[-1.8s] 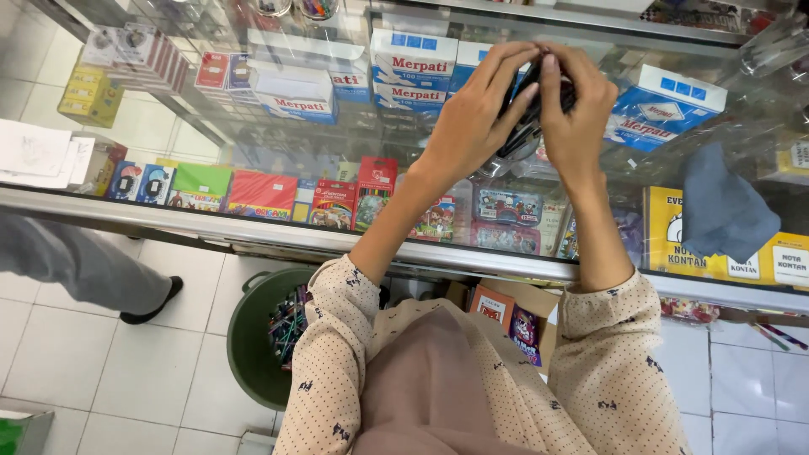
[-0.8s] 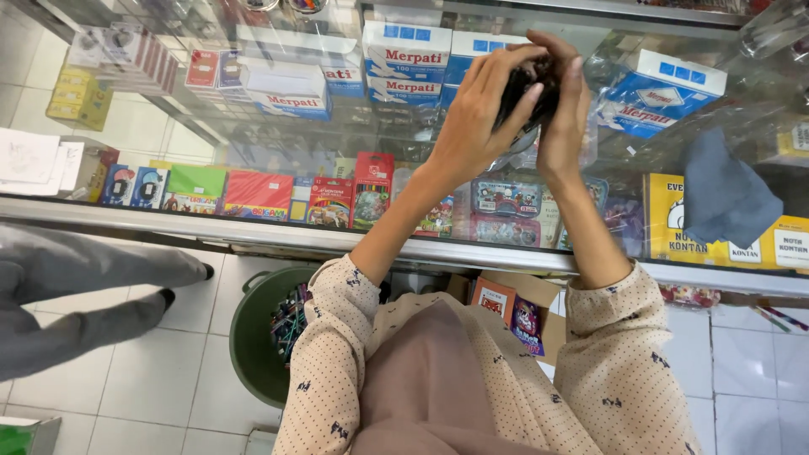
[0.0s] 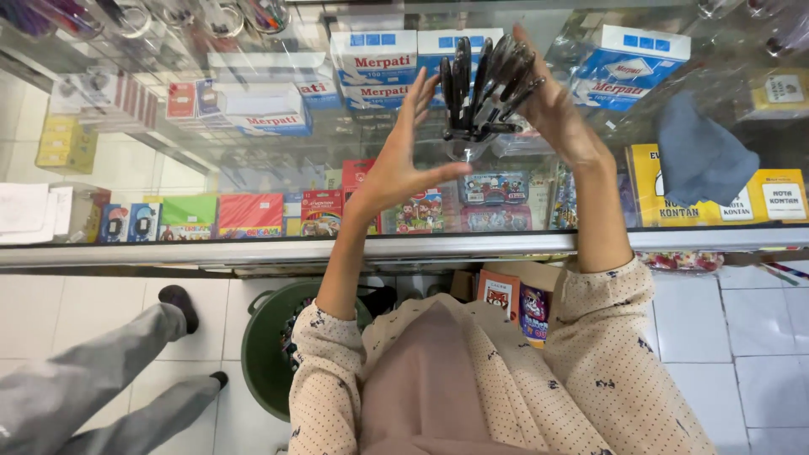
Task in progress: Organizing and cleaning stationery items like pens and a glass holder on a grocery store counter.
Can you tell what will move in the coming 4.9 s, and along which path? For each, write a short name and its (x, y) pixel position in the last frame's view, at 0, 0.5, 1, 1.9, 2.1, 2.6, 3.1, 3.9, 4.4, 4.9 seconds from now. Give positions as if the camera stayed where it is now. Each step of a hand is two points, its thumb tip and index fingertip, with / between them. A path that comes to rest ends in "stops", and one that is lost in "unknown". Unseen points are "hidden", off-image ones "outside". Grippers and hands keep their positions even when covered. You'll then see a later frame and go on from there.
bunch of black pens: (480, 86) (492, 76) (526, 32) outside outside outside outside stops
clear glass holder for black pens: (465, 144) (465, 144) (511, 84) outside outside outside (737, 19) stops
blue-grey cleaning cloth: (699, 154) (699, 154) (699, 154) (702, 111) (697, 112) (697, 114) (688, 108) (514, 173) (730, 120) (601, 156)
clear glass holder for colorful pens: (267, 18) (267, 18) (267, 18) (267, 18) (267, 18) (267, 18) (267, 18) (267, 18) outside (295, 35)
bunch of colorful pens: (259, 6) (259, 6) (259, 6) (259, 6) (259, 6) (259, 6) (259, 6) (259, 6) outside outside
left hand: (458, 153)/(421, 65) (492, 95)/(474, 63) (510, 117)/(498, 48) (742, 44)/outside (736, 46)/outside (738, 43)/outside (699, 43)/outside (302, 33)/(236, 14) outside (329, 57)/(286, 34)
right hand: (582, 100)/(519, 29) (490, 112)/(494, 84) (607, 128)/(662, 76) (664, 132)/(687, 111) (662, 133)/(683, 114) (658, 135)/(681, 114) (644, 135)/(674, 100) (534, 162)/(531, 163) (714, 136)/(757, 122) (605, 189)/(606, 159)

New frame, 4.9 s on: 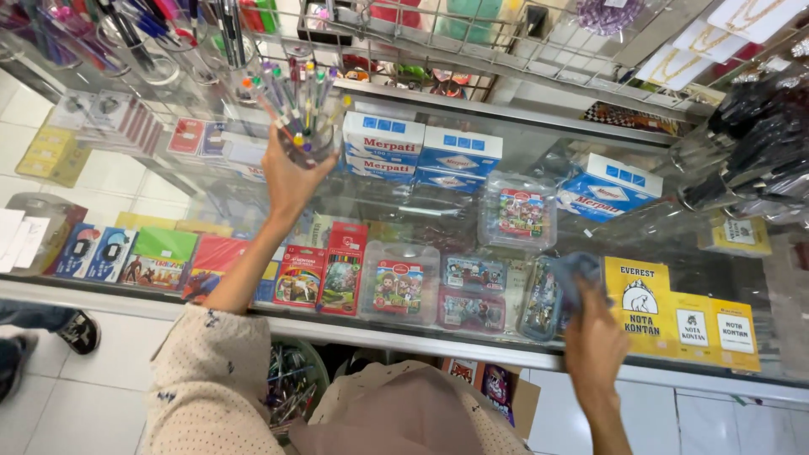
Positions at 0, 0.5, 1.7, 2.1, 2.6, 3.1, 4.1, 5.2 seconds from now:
blue-grey cleaning cloth: (576, 281) (634, 112) (364, 94) (276, 97) (268, 100) (289, 192) (304, 349) (392, 417)
clear glass holder for colorful pens: (307, 142) (265, 157) (229, 167) (206, 172) (201, 171) (200, 174) (233, 185) (393, 227)
bunch of colorful pens: (297, 101) (235, 116) (205, 129) (176, 135) (173, 139) (170, 141) (205, 141) (402, 186)
left hand: (335, 153)/(298, 128) (300, 160)/(243, 139) (289, 173)/(237, 155) (272, 166)/(211, 159) (270, 164)/(201, 158) (269, 162)/(201, 160) (274, 169)/(192, 164) (405, 217)/(362, 177)
right hand: (578, 307)/(580, 279) (640, 137)/(648, 105) (379, 123)/(374, 92) (297, 108)/(288, 86) (296, 89)/(289, 71) (335, 192)/(327, 185) (331, 361)/(292, 350) (399, 406)/(378, 388)

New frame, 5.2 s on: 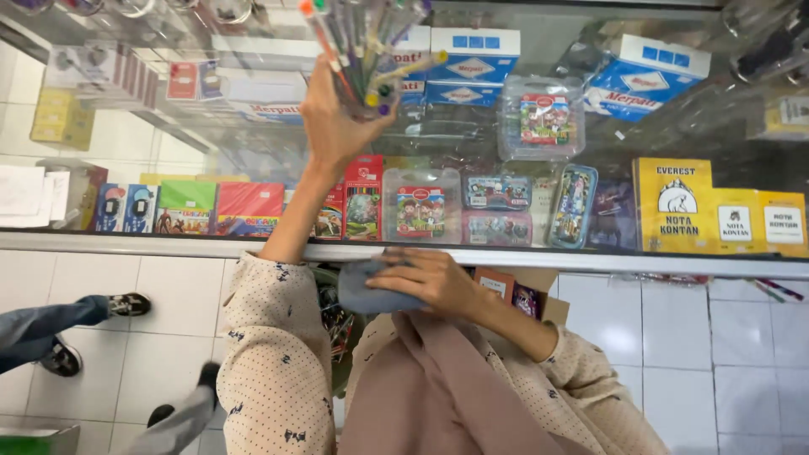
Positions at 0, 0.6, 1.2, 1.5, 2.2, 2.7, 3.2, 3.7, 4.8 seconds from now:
blue-grey cleaning cloth: (375, 287) (607, 178) (621, 151) (621, 151) (621, 151) (621, 151) (621, 151) (621, 151) (553, 196)
clear glass holder for colorful pens: (363, 96) (417, 127) (471, 179) (461, 181) (431, 207) (426, 205) (427, 203) (430, 200) (441, 175)
bunch of colorful pens: (367, 44) (452, 96) (548, 162) (583, 165) (475, 104) (470, 106) (473, 107) (478, 107) (468, 116)
left hand: (391, 101)/(335, 55) (445, 152)/(411, 84) (496, 217)/(487, 136) (493, 207)/(476, 139) (449, 198)/(416, 171) (441, 203)/(406, 169) (443, 201)/(408, 167) (448, 202)/(409, 163) (448, 175)/(433, 136)
right hand: (402, 294)/(378, 277) (613, 154)/(641, 144) (492, 185)/(541, 94) (583, 145)/(591, 137) (422, 134)/(443, 75) (410, 142)/(444, 44) (413, 113)/(460, 49) (428, 101)/(453, 47) (568, 186)/(552, 185)

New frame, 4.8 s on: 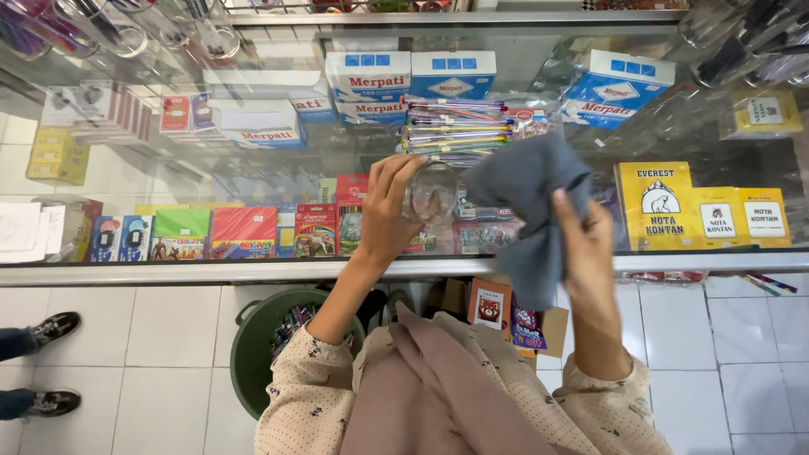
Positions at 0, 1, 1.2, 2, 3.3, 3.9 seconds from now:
blue-grey cleaning cloth: (536, 202) (489, 207) (502, 268) (509, 285) (610, 225) (569, 231)
clear glass holder for colorful pens: (432, 193) (469, 181) (484, 185) (489, 195) (469, 196) (488, 238)
left hand: (439, 193)/(423, 157) (491, 197)/(518, 199) (508, 198)/(537, 220) (492, 248)/(524, 187) (478, 216)/(455, 158) (508, 270)/(500, 197)
right hand: (553, 199)/(538, 198) (495, 210)/(482, 186) (534, 201)/(502, 182) (490, 218)/(502, 183) (589, 237)/(586, 192) (615, 240)/(536, 254)

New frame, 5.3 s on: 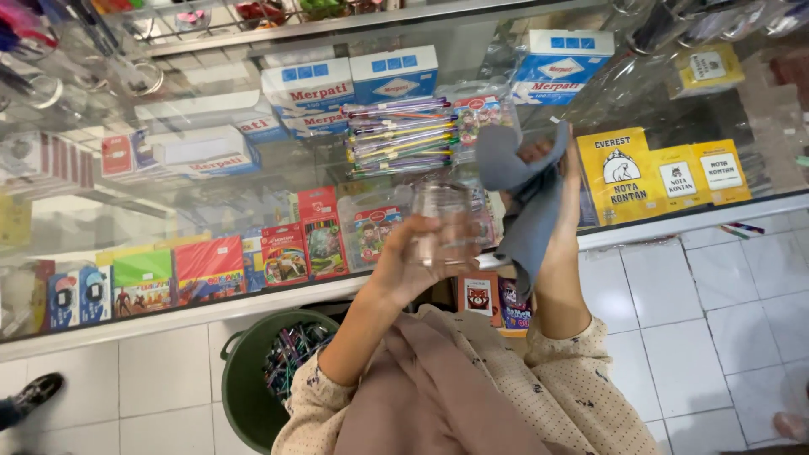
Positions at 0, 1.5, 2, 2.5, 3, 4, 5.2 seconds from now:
blue-grey cleaning cloth: (527, 196) (526, 200) (546, 206) (682, 172) (632, 230) (610, 164) (614, 178)
clear glass holder for colorful pens: (444, 225) (415, 207) (410, 192) stops
left hand: (436, 226)/(469, 216) (381, 205)/(445, 200) (499, 207)/(504, 202) (584, 182)/(600, 163) (604, 177)/(632, 169) (607, 133)/(599, 121) (483, 203)/(487, 172)
right hand: (574, 141)/(550, 155) (557, 187)/(553, 172) (587, 185)/(577, 162) (640, 199)/(656, 175) (684, 216)/(684, 229) (656, 156)/(667, 154) (517, 147)/(520, 102)

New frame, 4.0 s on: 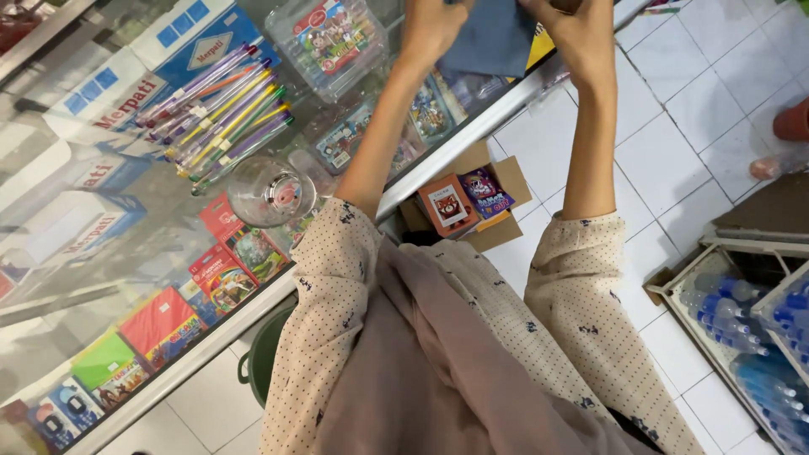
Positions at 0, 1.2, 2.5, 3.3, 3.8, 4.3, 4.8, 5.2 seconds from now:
blue-grey cleaning cloth: (490, 35) (496, 55) stops
bunch of colorful pens: (217, 118) (217, 118) (224, 132) (251, 151) (279, 170) (266, 181) (266, 193) (237, 191)
left hand: outside (343, 197)/(324, 162) (241, 160)/(187, 115) (302, 196)/(193, 140) (306, 187)/(238, 154) (257, 174)/(234, 155) (256, 194)/(240, 175) (252, 208)/(189, 190)
right hand: (527, 3)/outside (361, 94)/(332, 40) (256, 143)/(222, 103) (290, 196)/(259, 176) (310, 212)/(285, 183) (281, 188)/(243, 115) (286, 201)/(225, 163) (300, 210)/(242, 174)

